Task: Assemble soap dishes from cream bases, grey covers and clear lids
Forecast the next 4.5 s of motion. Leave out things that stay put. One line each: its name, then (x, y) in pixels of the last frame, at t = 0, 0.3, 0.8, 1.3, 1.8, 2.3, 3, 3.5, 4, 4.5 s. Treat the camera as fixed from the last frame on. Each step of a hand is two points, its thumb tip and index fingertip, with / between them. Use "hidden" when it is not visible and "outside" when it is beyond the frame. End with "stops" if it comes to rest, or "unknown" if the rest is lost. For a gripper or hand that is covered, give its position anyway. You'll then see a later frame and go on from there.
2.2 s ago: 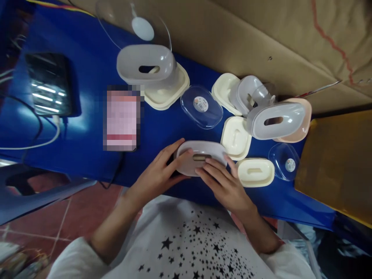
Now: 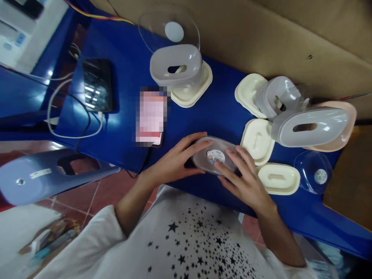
grey slotted cover: (214, 156) (215, 156) (214, 157) (218, 154) (220, 143) (227, 120) stops
clear lid with sticker: (214, 155) (215, 155) (213, 156) (218, 153) (220, 141) (227, 118) stops
grey slotted cover: (176, 67) (176, 67) (176, 67) (176, 67) (176, 67) (183, 67) (206, 78) (209, 78) (219, 195) (211, 166)
cream base: (192, 88) (192, 88) (192, 88) (192, 88) (192, 88) (192, 88) (192, 88) (231, 78) (237, 179) (231, 163)
left hand: (204, 171)/(214, 141) (202, 171)/(212, 144) (201, 174)/(206, 148) (207, 169)/(215, 145) (203, 157)/(213, 135) (183, 89)/(185, 79) (197, 99)/(202, 76) (207, 96)/(213, 72) (202, 191)/(222, 197) (205, 177)/(217, 165)
right hand: (223, 175)/(214, 163) (227, 174)/(214, 164) (221, 177)/(214, 167) (221, 173)/(223, 157) (225, 162)/(227, 146) (223, 164)/(224, 145) (218, 175)/(217, 160) (218, 174)/(216, 160) (235, 192)/(248, 170) (223, 179)/(241, 161)

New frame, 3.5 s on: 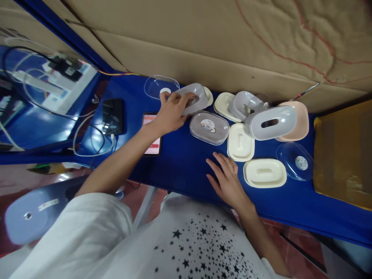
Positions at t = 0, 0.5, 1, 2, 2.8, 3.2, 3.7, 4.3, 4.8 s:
grey slotted cover: (191, 99) (205, 183) (199, 163) (206, 160) (206, 162) (206, 161) (186, 138) stops
cream base: (207, 97) (224, 173) (218, 161) hidden hidden hidden hidden hidden hidden
clear lid with sticker: (162, 87) (162, 87) (162, 87) (165, 88) (204, 160) (205, 160) (185, 137) stops
grey slotted cover: (271, 123) (271, 123) (271, 123) (271, 123) (271, 123) (271, 123) (271, 123) (255, 137) (228, 163)
cream base: (241, 143) (241, 143) (241, 143) (241, 143) (241, 143) (241, 143) (224, 165) (215, 168) hidden
left hand: (192, 112)/(194, 95) (195, 188)/(212, 188) (199, 177)/(207, 165) (173, 100)/(172, 99) (196, 178)/(195, 148) (198, 173)/(198, 150) (193, 169)/(200, 158) (208, 179)/(214, 167) (209, 176)/(216, 156)
right hand: (210, 174)/(206, 160) (227, 188)/(232, 164) (215, 178)/(224, 156) (218, 177)/(219, 159) (218, 179)/(210, 159) (221, 174)/(211, 155) (236, 191)/(220, 187) (261, 156)/(249, 148) (239, 180)/(222, 173)

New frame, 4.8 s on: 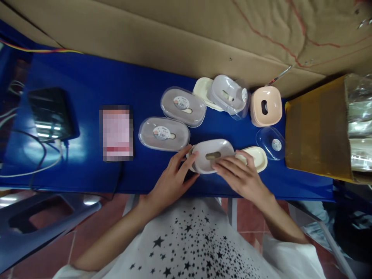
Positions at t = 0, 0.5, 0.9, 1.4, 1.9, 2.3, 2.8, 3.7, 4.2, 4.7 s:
grey slotted cover: (212, 156) (202, 163) (203, 162) (204, 161) (201, 162) (201, 160) (203, 162) (199, 165) (199, 165) (195, 169)
clear lid with sticker: (240, 102) (241, 99) (250, 115) (233, 136) (233, 136) (233, 136) (233, 135) (223, 154) (199, 165) (193, 169)
left hand: (195, 171)/(199, 151) (191, 175)/(195, 165) (187, 174)/(196, 169) (188, 174)/(200, 172) (195, 174)/(196, 173) (189, 173)/(197, 174) (192, 176)/(198, 173) (131, 137)/(116, 120) (185, 182)/(182, 160) (189, 185)/(183, 156)
right hand: (224, 170)/(208, 167) (229, 130)/(234, 108) (248, 133)/(261, 115) (224, 170)/(216, 159) (211, 177)/(200, 173) (206, 175)/(201, 174) (221, 158)/(223, 145) (224, 172)/(228, 160) (211, 184)/(204, 175) (199, 186)/(193, 182)

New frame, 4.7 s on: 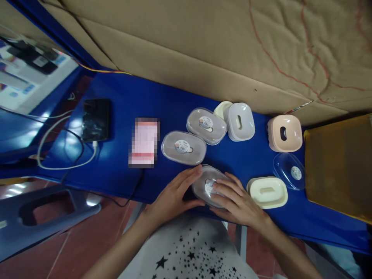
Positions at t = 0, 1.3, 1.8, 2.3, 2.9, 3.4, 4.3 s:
grey slotted cover: (210, 187) (211, 172) (210, 143) stops
clear lid with sticker: (210, 186) (210, 172) (209, 142) stops
grey slotted cover: (240, 122) (255, 147) (252, 150) (253, 152) (230, 176) (231, 181) (220, 183)
cream base: (267, 192) (267, 192) (267, 192) (249, 189) hidden hidden hidden
clear lid with sticker: (290, 170) (290, 170) (290, 170) (290, 170) (290, 170) (263, 176) (218, 180)
left hand: (203, 202)/(203, 172) (203, 183)/(202, 173) (201, 160)/(209, 149) (228, 203)/(231, 195) (213, 186)/(226, 174) (211, 188)/(222, 174) (202, 188)/(215, 168)
right hand: (213, 206)/(208, 200) (250, 164)/(250, 152) (263, 176)/(256, 159) (255, 184)/(256, 168) (235, 196)/(225, 185) (258, 186)/(265, 172) (219, 198)/(211, 187)

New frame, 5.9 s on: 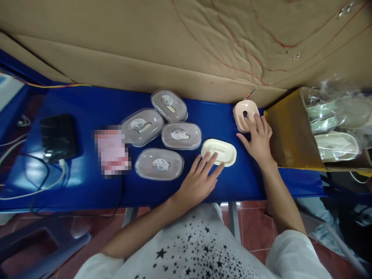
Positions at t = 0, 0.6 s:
peach slotted cover: (246, 115) (214, 168)
left hand: (213, 177)/(223, 167) (199, 178)/(210, 166)
right hand: (239, 134)/(244, 122) (220, 188)/(214, 175)

